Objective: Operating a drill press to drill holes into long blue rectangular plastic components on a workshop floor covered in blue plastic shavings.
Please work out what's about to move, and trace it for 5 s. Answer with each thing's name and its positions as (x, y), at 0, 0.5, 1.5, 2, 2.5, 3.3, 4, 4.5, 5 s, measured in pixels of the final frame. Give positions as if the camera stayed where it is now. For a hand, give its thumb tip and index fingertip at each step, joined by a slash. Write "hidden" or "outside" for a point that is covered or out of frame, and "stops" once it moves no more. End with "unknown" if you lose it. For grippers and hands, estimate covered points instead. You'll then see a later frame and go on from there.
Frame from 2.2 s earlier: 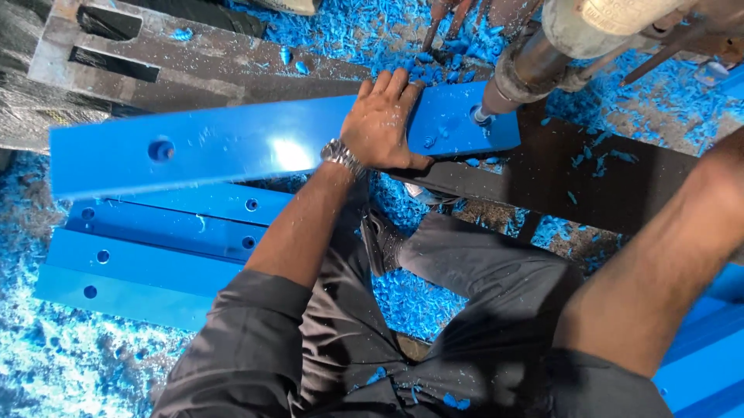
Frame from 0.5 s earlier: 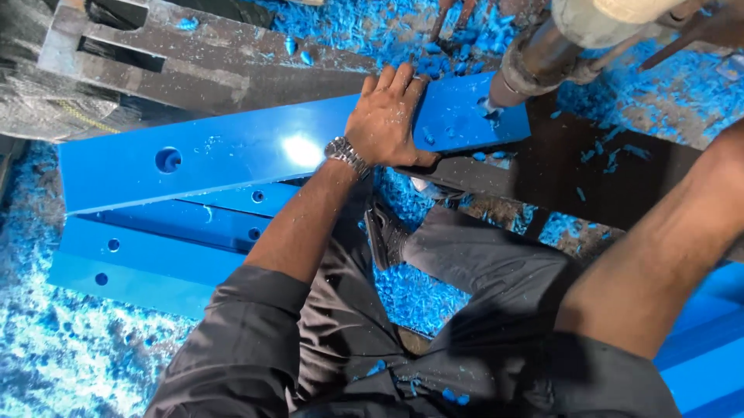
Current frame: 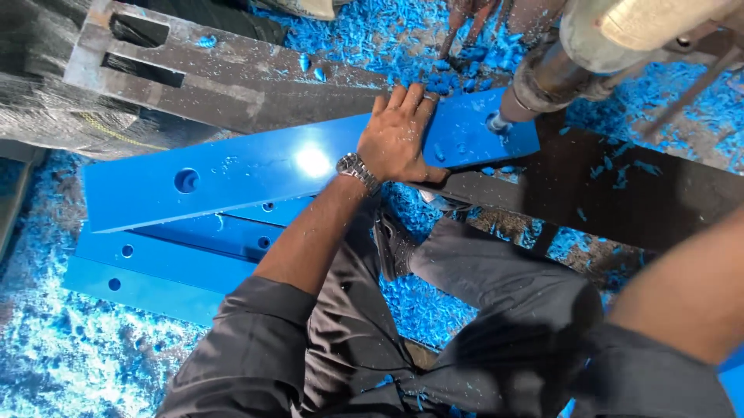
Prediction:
long blue plastic plank: (314, 159) (312, 167) (343, 325) (365, 327) (371, 311) (362, 320) (380, 313) (404, 320) (369, 313)
left hand: (440, 177)/(427, 96) (441, 182)/(431, 101) (434, 378)/(447, 294) (495, 417)/(527, 349) (490, 401)/(523, 334) (486, 404)/(521, 335) (487, 409)/(524, 378) (242, 307)/(190, 304) (273, 282)/(280, 284)

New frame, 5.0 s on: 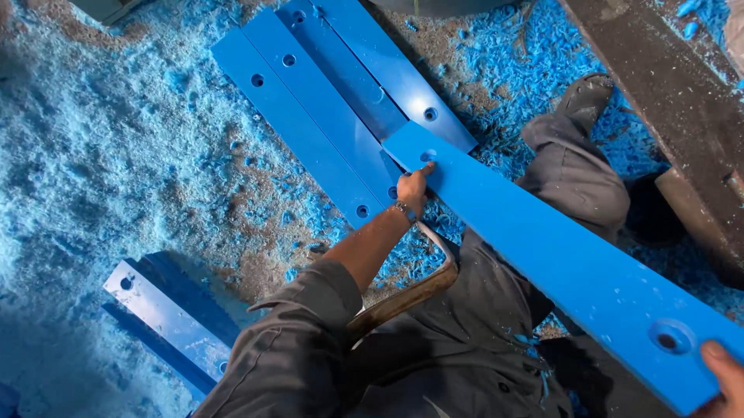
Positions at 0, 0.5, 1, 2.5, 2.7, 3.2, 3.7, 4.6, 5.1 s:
long blue plastic plank: (541, 244) (450, 156) (360, 95) (409, 101) stops
left hand: (432, 163)/(425, 170) (426, 139)/(394, 142) (431, 179)/(417, 151) (567, 137)/(556, 129) outside outside outside outside outside
right hand: (696, 338)/(705, 317) (557, 216)/(559, 205) (443, 162)/(442, 161) (652, 402)/(669, 395) outside outside (573, 411)/outside (552, 409)/(529, 409) outside

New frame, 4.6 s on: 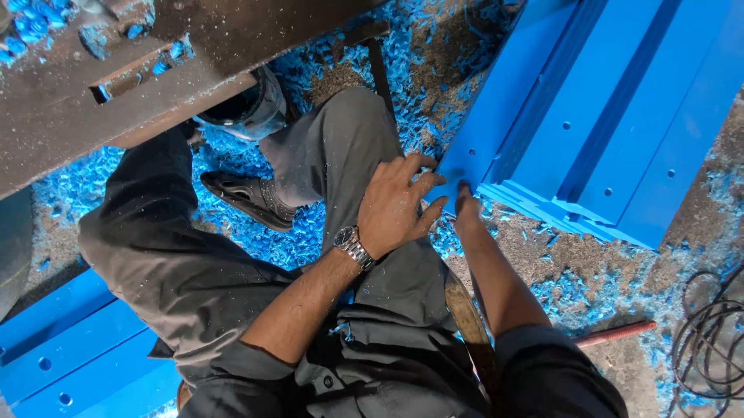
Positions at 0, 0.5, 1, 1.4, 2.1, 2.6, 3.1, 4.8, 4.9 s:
long blue plastic plank: (506, 93) (510, 106) (467, 157) (437, 222) (232, 258) (243, 232) (242, 248) (173, 299) (171, 305)
left hand: (441, 204)/(441, 181) (468, 217)/(439, 170) (408, 236)/(394, 198) (294, 347)/(288, 305) (65, 379)/(54, 382) (83, 346)/(80, 346) (66, 336)/(62, 342) (211, 271)/(150, 212) (208, 270)/(146, 209)
right hand: (464, 182)/(468, 197) (495, 193)/(491, 186) (471, 199)/(454, 187) (535, 145)/(519, 129) (345, 146)/(347, 151) (229, 149)/(260, 131) (270, 58)/(285, 30) outside outside

